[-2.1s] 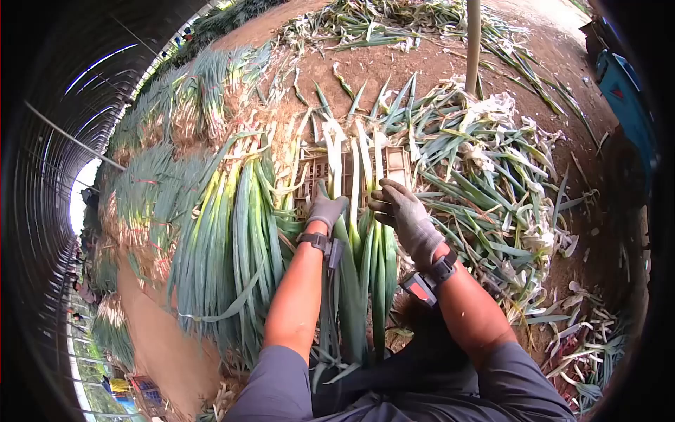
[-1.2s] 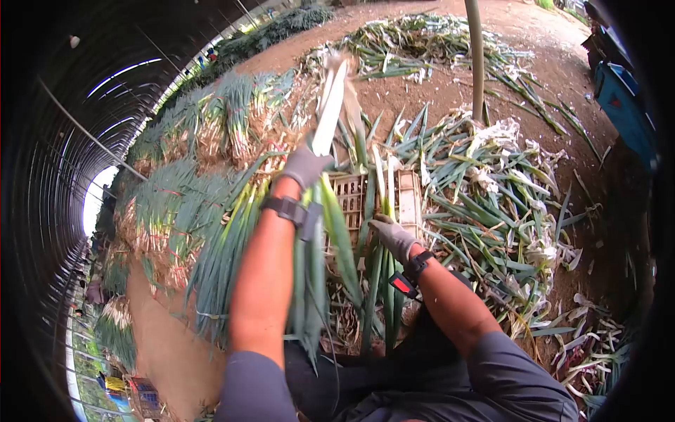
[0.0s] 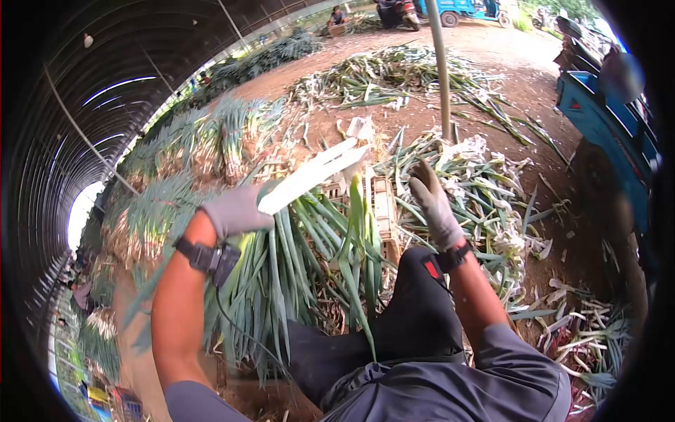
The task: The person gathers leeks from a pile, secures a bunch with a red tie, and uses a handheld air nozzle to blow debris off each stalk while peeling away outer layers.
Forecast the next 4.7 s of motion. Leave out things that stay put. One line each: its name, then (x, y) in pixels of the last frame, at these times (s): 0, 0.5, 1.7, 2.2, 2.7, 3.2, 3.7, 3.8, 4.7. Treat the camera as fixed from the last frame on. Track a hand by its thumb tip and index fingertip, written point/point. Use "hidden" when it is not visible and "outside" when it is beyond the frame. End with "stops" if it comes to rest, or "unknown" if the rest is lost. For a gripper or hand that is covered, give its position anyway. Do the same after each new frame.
bunch of peeled leeks: (258, 216) (267, 267) (216, 344) (140, 399) hidden hidden hidden hidden hidden
pair of peeled leeks: (369, 227) (369, 227) (369, 227) (369, 227) (369, 227) (369, 227) (369, 227) (369, 227) (364, 205)
loose outer leek leaf: (355, 227) (414, 232) hidden hidden hidden hidden hidden hidden hidden
left hand: (270, 223)/(280, 188) (282, 278)/(285, 240) (225, 344)/(212, 322) (139, 397)/(132, 389) unknown
right hand: (407, 182)/(419, 165) (453, 147)/(455, 146) (343, 206)/(342, 205) (304, 258)/(301, 259) (328, 255)/(314, 253) (316, 259)/(313, 261) (383, 187)/(384, 189) (376, 194)/(382, 194) (376, 156)/(365, 161)

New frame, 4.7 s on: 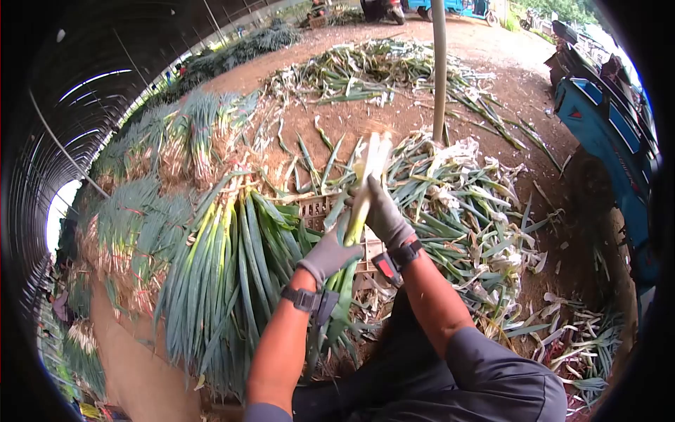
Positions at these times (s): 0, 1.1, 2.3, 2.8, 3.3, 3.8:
pair of peeled leeks: (354, 230) (73, 283) hidden hidden hidden hidden
left hand: (362, 249)/(348, 213) (48, 333)/(59, 315) unknown
right hand: (376, 177)/(359, 181) (419, 261)/(422, 258) (279, 292)/(276, 288) (345, 245)/(342, 248) (283, 224)/(304, 204) (241, 291)/(256, 273)

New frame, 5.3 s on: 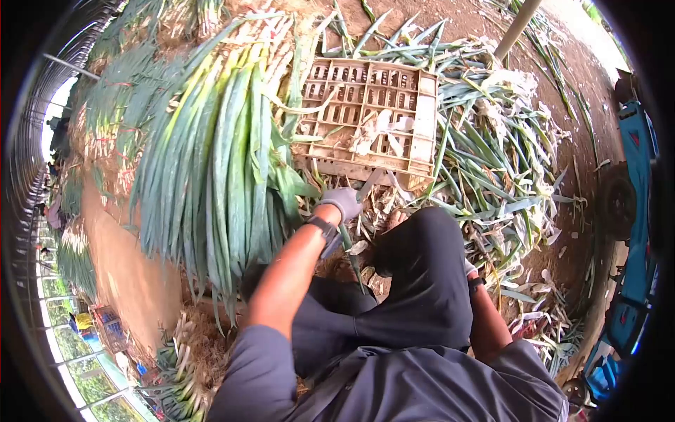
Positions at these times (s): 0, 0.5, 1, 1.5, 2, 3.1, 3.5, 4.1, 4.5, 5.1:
long knife: (366, 190) (349, 194) (329, 200) (302, 223) (212, 138) (225, 99) (225, 93) (251, 80) (269, 86) (250, 157)
red tie: hidden (257, 16) (257, 16) (257, 16) (257, 16) (257, 16) (257, 16) (265, 15) (296, 44) (340, 70)
left hand: (360, 204)/(354, 199) (360, 208)/(354, 192) (312, 248)/(301, 222) (262, 363)/(250, 329) (184, 264)/(170, 233) (164, 143)/(177, 169) (158, 142)/(181, 142) (204, 116)/(216, 109) (222, 87)/(232, 84) (211, 197)/(212, 165)
right hand: (443, 253)/(437, 250) (436, 252)/(432, 251) (472, 206)/(467, 202) (491, 172)/(480, 161) (280, 24)/(285, 35) (263, 7)/(260, 19) (263, 9)/(260, 20) (264, 25)/(261, 32) (319, 24)/(312, 37) (427, 95)/(421, 98)

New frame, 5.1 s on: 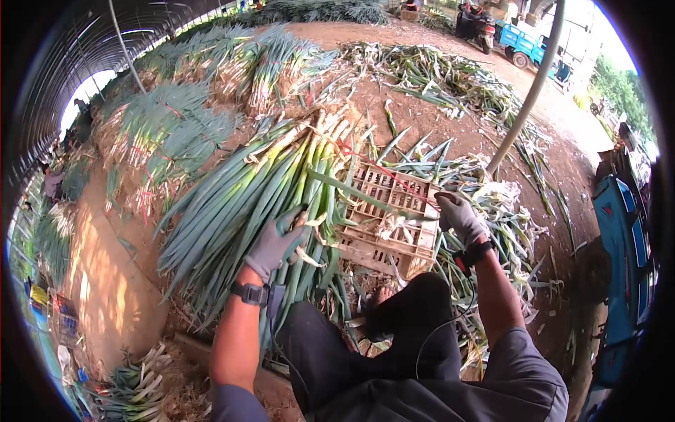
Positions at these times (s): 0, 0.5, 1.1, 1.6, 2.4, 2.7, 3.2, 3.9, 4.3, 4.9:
long knife: (298, 222) (276, 325) (361, 267) (368, 265) (363, 268) stops
red tie: (385, 174) (434, 208) (425, 213) (487, 415) hidden hidden hidden hidden hidden hidden
air nozzle with yellow hose: hidden hidden hidden hidden hidden hidden hidden hidden (456, 291) (396, 333)
left hand: (306, 228)/(304, 209) (274, 357)/(278, 334) (376, 278)/(368, 273) (387, 290)/(387, 280) (375, 296)/(373, 282) (376, 266)/(383, 252) (401, 230)/(388, 215) (477, 265)/(475, 221) (466, 292)/(435, 248) (407, 285)/(397, 250)
right hand: (440, 197)/(435, 199) (524, 259)/(516, 262) (526, 256)/(512, 253) outside (467, 360)/(468, 360) (460, 311)/(466, 314) (458, 318)/(466, 319) (497, 330)/(492, 332) (460, 315)/(461, 313) (395, 361)/(393, 359)

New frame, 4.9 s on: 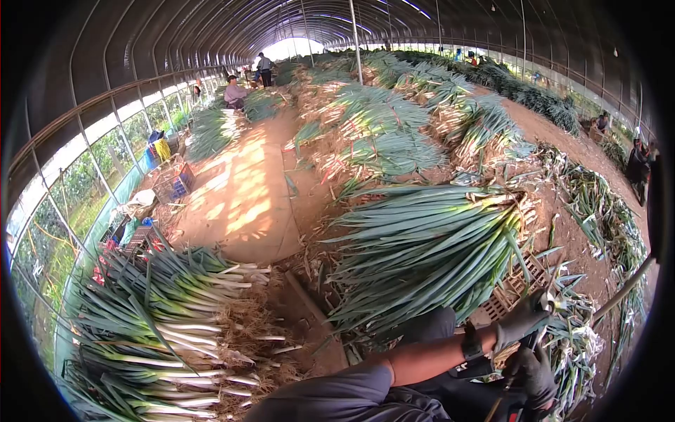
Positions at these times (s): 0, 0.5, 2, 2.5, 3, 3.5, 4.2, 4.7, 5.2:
air nozzle with yellow hose: (535, 332) (512, 333) (540, 359) (539, 342) (616, 258) (613, 349) (587, 294) (578, 322) (569, 295)
left hand: (548, 313)/(550, 292) (511, 307)/(519, 288) (549, 323)/(554, 312) (544, 324)/(547, 329) (532, 298)/(536, 289) (438, 316)/(438, 316) (506, 242)/(504, 232) (503, 232)/(499, 222) (503, 264)/(500, 249)
right hand: (525, 350)/(516, 357) (509, 356)/(495, 352) (532, 378)/(514, 383) (518, 367)/(537, 346) (607, 282)/(591, 279) (607, 352)/(603, 356) (590, 296)/(581, 294) (581, 324)/(569, 321) (569, 309)/(556, 309)

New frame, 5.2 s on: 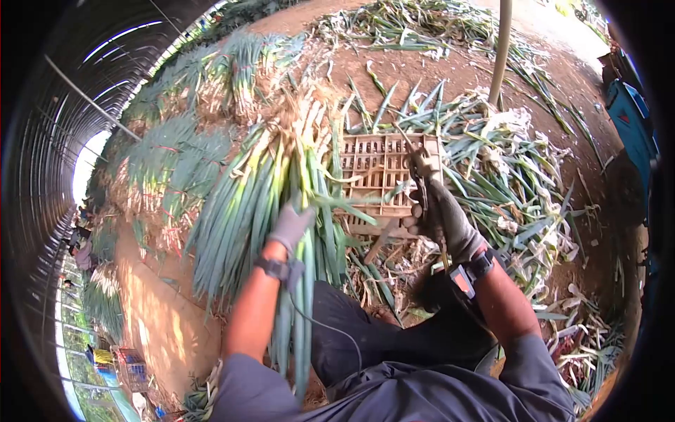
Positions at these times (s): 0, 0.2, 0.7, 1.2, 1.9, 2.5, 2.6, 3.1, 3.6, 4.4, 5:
air nozzle with yellow hose: (419, 166) (426, 166) (435, 153) (401, 188) (397, 179) (389, 181) (383, 185) (396, 177) (443, 156) (401, 178) (420, 149)
single leek: (303, 211) (283, 199) (380, 187) (373, 173) (368, 189) (363, 206) (362, 208) (365, 191) (401, 155) (400, 188) (400, 188)
single leek: hidden hidden hidden hidden hidden hidden hidden hidden hidden (270, 185) (373, 235)
left hand: (311, 208)/(299, 193) (297, 193)/(287, 179) (388, 185)/(380, 173) (377, 166)/(369, 159) (381, 186)/(378, 174) (371, 205)/(368, 196) (370, 204)/(368, 197) (373, 178)/(369, 169) (403, 142)/(399, 136) (279, 187)/(267, 177) (379, 232)/(374, 217)
right hand: (435, 180)/(415, 196) (440, 182)/(419, 197) (446, 169)/(427, 184) (405, 201)/(409, 214) (397, 185)/(403, 200) (386, 187)/(387, 185) (386, 191)/(388, 190) (400, 184)/(403, 197) (442, 166)/(435, 180) (408, 180)/(397, 196) (430, 165)/(416, 175)

